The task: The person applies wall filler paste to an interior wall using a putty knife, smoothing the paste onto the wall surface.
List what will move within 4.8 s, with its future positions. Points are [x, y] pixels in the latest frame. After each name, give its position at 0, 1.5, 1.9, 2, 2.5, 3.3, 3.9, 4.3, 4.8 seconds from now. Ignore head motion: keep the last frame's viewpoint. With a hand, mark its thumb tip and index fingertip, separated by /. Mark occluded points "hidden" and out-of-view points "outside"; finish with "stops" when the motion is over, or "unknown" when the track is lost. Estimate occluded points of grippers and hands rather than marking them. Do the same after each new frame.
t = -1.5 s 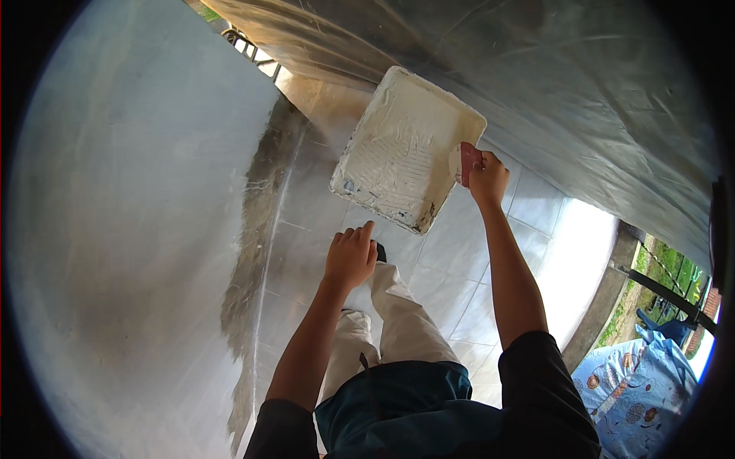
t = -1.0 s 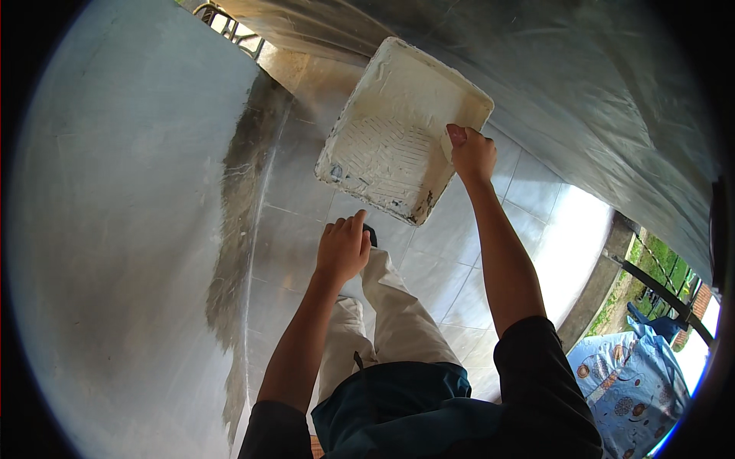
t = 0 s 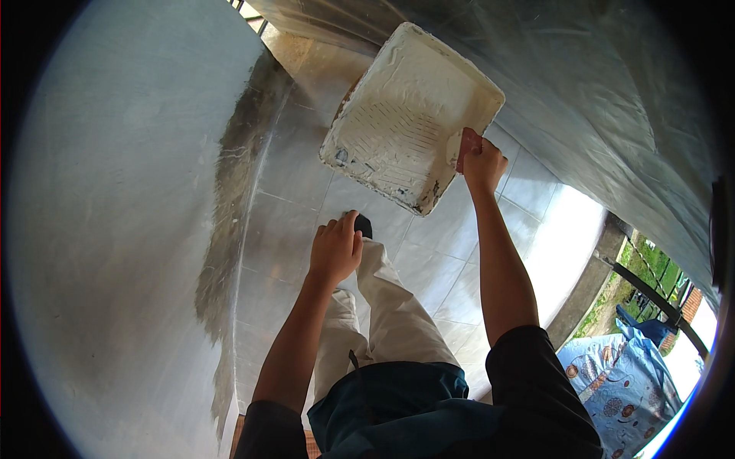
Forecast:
red plastic putty knife: [464, 149] [445, 121] [439, 137] [437, 147] [388, 154] hidden hidden hidden hidden
left hand: [357, 235]/[354, 215] [357, 239]/[351, 219] [348, 242]/[343, 223] [347, 244]/[342, 225] [314, 222]/[306, 198] unknown
right hand: [472, 138]/[473, 144] [455, 127]/[450, 122] [452, 136]/[449, 129] [452, 143]/[447, 136] [412, 152]/[401, 133] unknown

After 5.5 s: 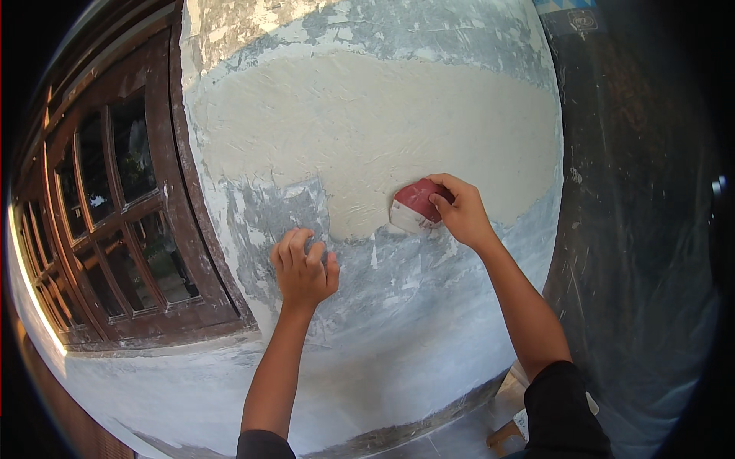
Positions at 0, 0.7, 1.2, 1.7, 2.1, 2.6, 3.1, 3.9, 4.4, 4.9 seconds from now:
red plastic putty knife: [419, 204] [431, 203] [416, 210] [432, 212] [423, 217] [408, 223] [444, 214] [427, 213] [448, 204] [447, 204]
right hand: [434, 194]/[428, 179] [441, 200]/[439, 186] [439, 204]/[436, 191] [447, 211]/[446, 199] [439, 216]/[440, 204] [431, 225]/[432, 212] [454, 214]/[454, 203] [448, 207]/[447, 195] [459, 206]/[458, 193] [463, 202]/[462, 190]

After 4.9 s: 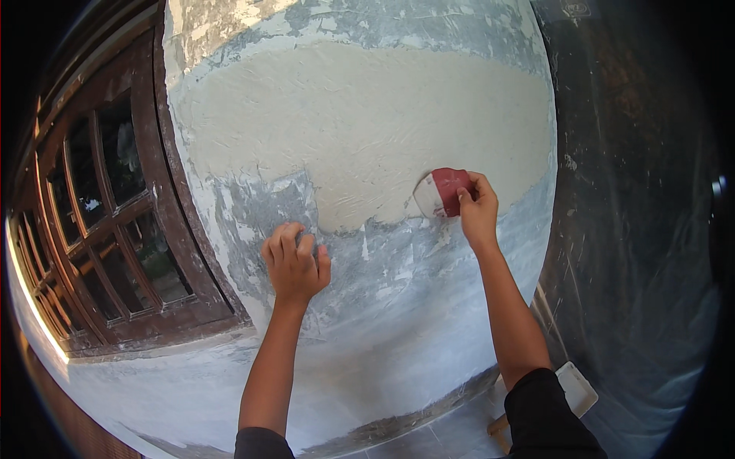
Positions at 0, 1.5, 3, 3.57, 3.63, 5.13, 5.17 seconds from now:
red plastic putty knife: [441, 193] [458, 222] [557, 445] [548, 453] [548, 453] [576, 409] [575, 409]
left hand: [320, 247]/[311, 237] [329, 251]/[321, 238] [510, 443]/[519, 430] [509, 447]/[522, 434] [510, 448]/[524, 435] [523, 438]/[534, 423] [523, 437]/[534, 423]
right hand: [457, 191]/[455, 178] [475, 223]/[478, 213] [563, 448]/[566, 445] [553, 455]/[555, 451] [553, 455]/[555, 452] [580, 412]/[583, 407] [579, 411]/[582, 406]

